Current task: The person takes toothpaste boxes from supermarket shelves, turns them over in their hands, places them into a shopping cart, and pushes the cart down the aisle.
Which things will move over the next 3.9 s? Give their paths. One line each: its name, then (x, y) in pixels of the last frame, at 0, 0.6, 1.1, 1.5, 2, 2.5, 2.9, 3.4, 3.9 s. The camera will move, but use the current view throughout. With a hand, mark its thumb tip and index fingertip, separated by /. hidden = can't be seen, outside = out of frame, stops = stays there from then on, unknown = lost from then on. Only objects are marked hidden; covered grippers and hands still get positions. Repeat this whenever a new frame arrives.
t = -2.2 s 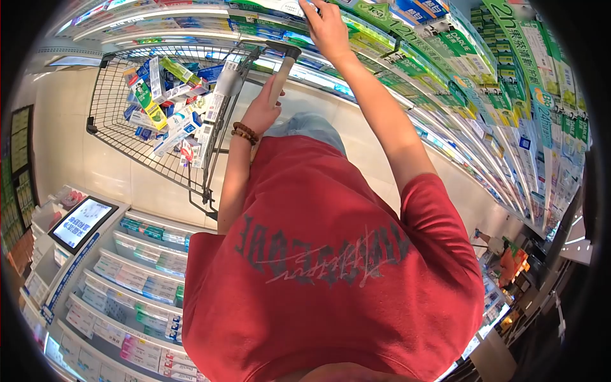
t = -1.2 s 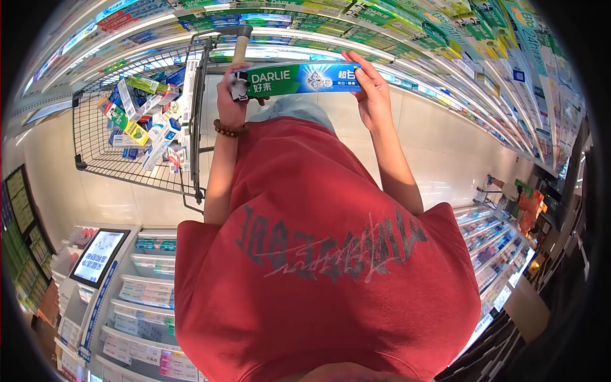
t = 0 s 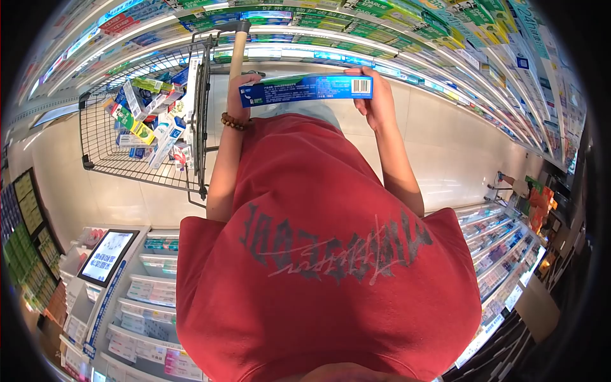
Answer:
wire shopping cart: (151, 122) (151, 122) (151, 122) (151, 122) (151, 122) (151, 122) (151, 122) (151, 122) (114, 134)
green and blue Darlie toothpaste box: (305, 90) (306, 88) (306, 89) (305, 89) (291, 82) (189, 97) (140, 130) (64, 153) (64, 153)
left hand: (254, 80)/(261, 81) (249, 77)/(259, 76) (250, 76)/(261, 77) (248, 71)/(260, 64) (218, 62)/(242, 51) (155, 128)/(164, 119) (130, 128)/(136, 114) (173, 95)/(168, 84) (157, 114)/(154, 95)
right hand: (368, 68)/(347, 74) (367, 60)/(346, 66) (367, 58)/(346, 65) (366, 58)/(347, 65) (347, 45)/(333, 65) (287, 47)/(269, 59) (290, 37)/(272, 48) (222, 28)/(216, 23) (137, 21)/(135, 1)

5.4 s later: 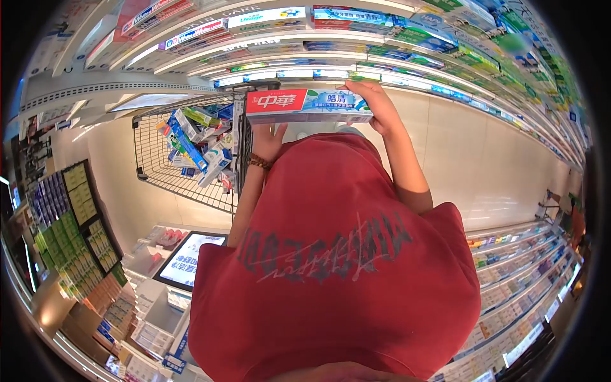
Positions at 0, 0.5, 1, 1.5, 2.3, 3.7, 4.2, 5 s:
red and light blue Zhonghua toothpaste box: (309, 105) (318, 125) (336, 126) (335, 132) (354, 124) (220, 104) (209, 136) (199, 130)
left hand: (286, 126)/(273, 107) (267, 129)/(279, 104) (337, 173)/(315, 113) (343, 176)/(320, 126) (367, 111)/(369, 117) (246, 140)/(250, 130) (218, 149)/(219, 143) (262, 145)/(257, 151)
right hand: (349, 81)/(336, 91) (387, 93)/(362, 117) (416, 92)/(388, 115) (425, 101)/(397, 131) (458, 111)/(428, 122) (439, 96)/(422, 109) (412, 98)/(399, 112) (351, 80)/(348, 87)

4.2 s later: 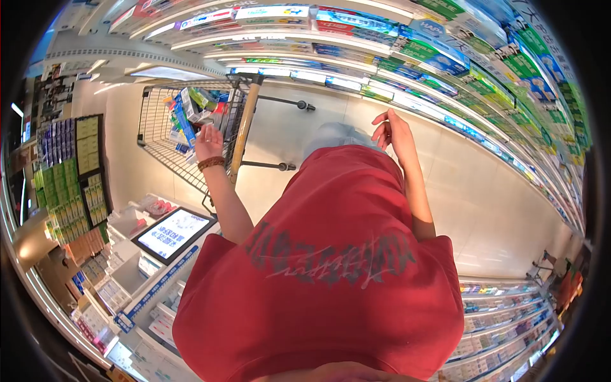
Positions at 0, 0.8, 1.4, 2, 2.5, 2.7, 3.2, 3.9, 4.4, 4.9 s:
wire shopping cart: (193, 129) (188, 130) (169, 125) (156, 129) (154, 125) (161, 127) (161, 127) (161, 127) (161, 127) (166, 124)
white Usage toothpaste box: (272, 12) (272, 12) (265, 12) (232, 52) (209, 103) (226, 112) (250, 115) (240, 130) (234, 128) (239, 122)
left hand: (201, 131)/(204, 125) (241, 135)/(237, 140) (212, 128)/(210, 133) (195, 129)/(195, 133) (190, 112)/(186, 116) (187, 84)/(206, 90) (227, 98)/(233, 100) (197, 109)/(213, 114) (193, 91)/(207, 105) (205, 147)/(189, 127)
right hand: (392, 110)/(376, 124) (331, 83)/(328, 90) (290, 20)/(287, 7) (245, 67)/(251, 51) (234, 78)/(227, 95) (253, 86)/(241, 106) (282, 107)/(279, 106) (297, 115)/(277, 126) (274, 124)/(271, 114) (292, 127)/(287, 117)

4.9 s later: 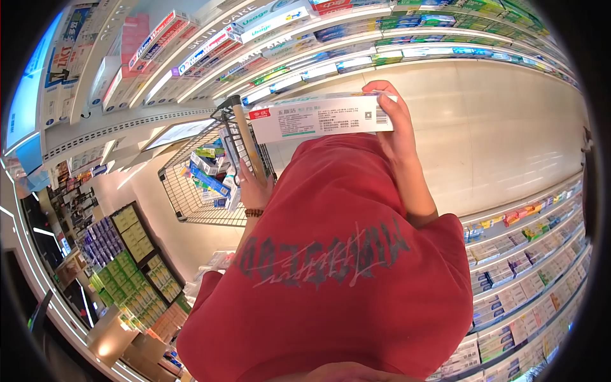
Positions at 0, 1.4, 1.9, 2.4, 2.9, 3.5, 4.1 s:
wire shopping cart: (210, 174) (215, 181) (216, 178) (216, 179) (216, 179) (215, 178) (216, 186)
white Usage toothpaste box: (321, 117) (259, 151) (266, 154) (266, 150) (264, 154) (274, 126) (210, 147)
left hand: (270, 174)/(243, 162) (272, 193)/(257, 185) (270, 193)/(257, 185) (270, 195)/(258, 187) (271, 197)/(259, 190) (273, 197)/(262, 190) (284, 196)/(276, 194)
right hand: (382, 97)/(369, 91) (361, 102)/(344, 98) (369, 105)/(351, 100) (369, 106)/(352, 102) (368, 105)/(349, 102) (364, 96)/(340, 96) (305, 111)/(295, 114)

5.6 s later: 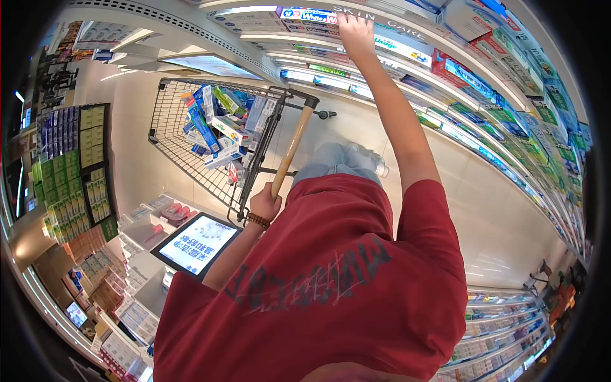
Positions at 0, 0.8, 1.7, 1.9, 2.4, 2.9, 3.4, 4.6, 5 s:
wire shopping cart: (218, 136) (193, 131) (182, 126) (186, 125) (194, 127) (193, 129) (183, 129) stops
White & White Lion toothpaste box: (320, 16) (306, 109) (287, 125) (303, 133) (317, 138) (319, 140) (290, 131) (176, 127) (180, 120)
left hand: (278, 195)/(272, 188) (241, 182)/(235, 178) (229, 168)/(223, 162) (231, 169)/(224, 163) (235, 173)/(227, 168) (242, 174)/(233, 170) (237, 174)/(233, 160) (165, 136)/(172, 129) (166, 147)/(166, 136)
right hand: (343, 29)/(342, 17) (334, 108)/(324, 117) (303, 154)/(270, 140) (332, 151)/(294, 139) (362, 154)/(314, 146) (358, 150)/(309, 146) (301, 125)/(265, 137) (282, 78)/(276, 81) (265, 26)/(268, 10)

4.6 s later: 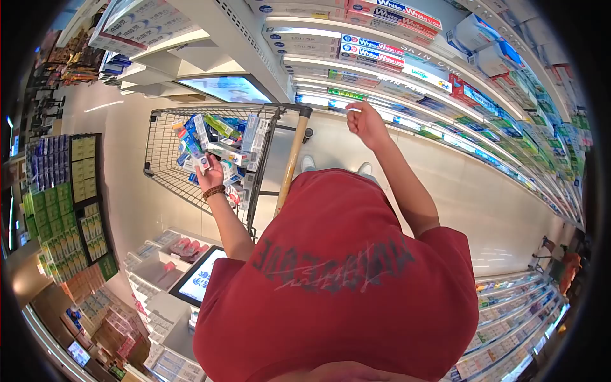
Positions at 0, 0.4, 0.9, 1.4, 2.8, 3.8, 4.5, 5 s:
white and purple baking soda toothpaste box: (304, 38) (310, 39) (306, 53) (383, 158) (438, 196) (390, 176) (229, 153) (232, 163)
left hand: (195, 165)/(204, 156) (202, 177)/(202, 164) (222, 172)/(226, 160) (350, 168)/(340, 116) (408, 181)/(406, 186) (338, 171)/(346, 159) (234, 167)/(229, 169) (247, 189)/(245, 191)
right hand: (355, 106)/(348, 109) (329, 52)/(334, 36) (333, 71)/(337, 59) (421, 160)/(408, 158) (482, 175)/(466, 195) (449, 142)/(428, 159) (381, 109)/(356, 127) (327, 133)/(325, 132)

